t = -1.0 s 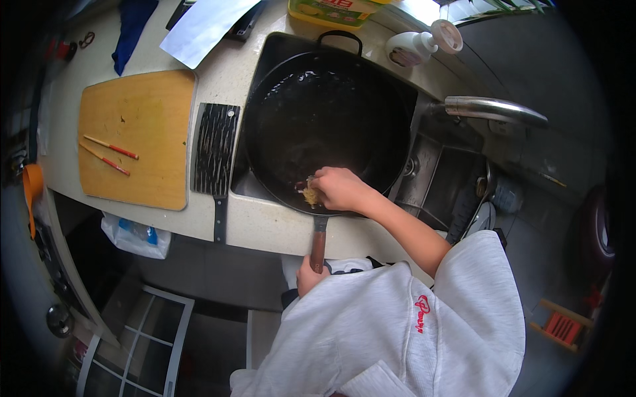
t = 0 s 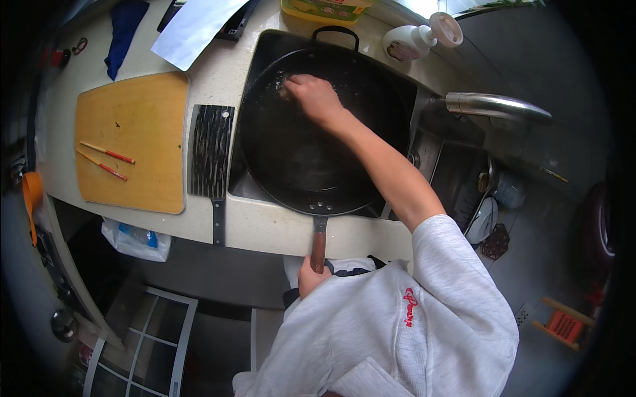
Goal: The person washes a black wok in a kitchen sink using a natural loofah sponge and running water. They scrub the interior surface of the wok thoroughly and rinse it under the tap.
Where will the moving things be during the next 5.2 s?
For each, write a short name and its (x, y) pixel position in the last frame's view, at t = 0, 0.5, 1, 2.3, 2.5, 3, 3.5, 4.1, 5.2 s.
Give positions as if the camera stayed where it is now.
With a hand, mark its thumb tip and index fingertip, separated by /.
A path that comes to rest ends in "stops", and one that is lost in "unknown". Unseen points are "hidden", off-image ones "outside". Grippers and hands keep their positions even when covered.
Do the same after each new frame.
black wok with wooden handle: (325, 131) (324, 131) (324, 131) (324, 129) (330, 130) (339, 132) (345, 137) (341, 150) (322, 149)
tan natural loofah sponge: (286, 91) (298, 162) (324, 103) (347, 167) (356, 167) (368, 168) (388, 176) (363, 163) (285, 197)
left hand: (324, 266)/(317, 262) (323, 267)/(317, 262) (323, 266)/(317, 261) (325, 265)/(320, 263) (329, 267)/(322, 266) (328, 274)/(322, 273) (333, 279)/(328, 281) (344, 291)/(334, 289) (339, 293)/(330, 286)
right hand: (293, 93)/(290, 89) (308, 164)/(305, 163) (330, 106)/(327, 103) (362, 169)/(354, 153) (372, 171)/(364, 152) (388, 176)/(383, 152) (411, 184)/(410, 156) (394, 171)/(381, 140) (330, 194)/(286, 179)

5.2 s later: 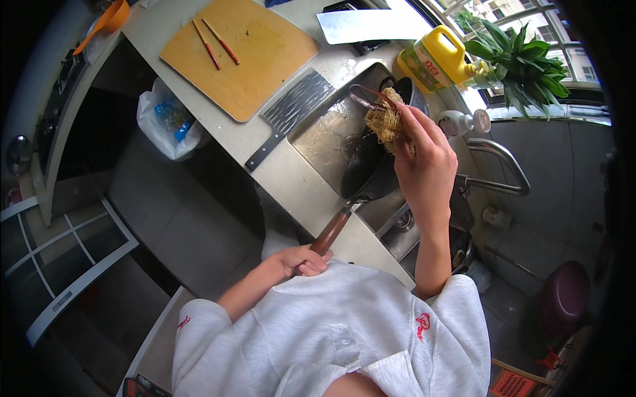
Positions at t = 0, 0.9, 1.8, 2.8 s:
black wok with wooden handle: (381, 144) (383, 131) (423, 168) (372, 149)
tan natural loofah sponge: (387, 121) (452, 167) (476, 250) (396, 141)
left hand: (325, 266)/(318, 259) (336, 263)/(326, 255) (323, 279)/(322, 256) (292, 241)/(290, 231)
right hand: (406, 137)/(402, 106) (457, 199)/(471, 165) (469, 265)/(488, 254) (397, 157)/(403, 142)

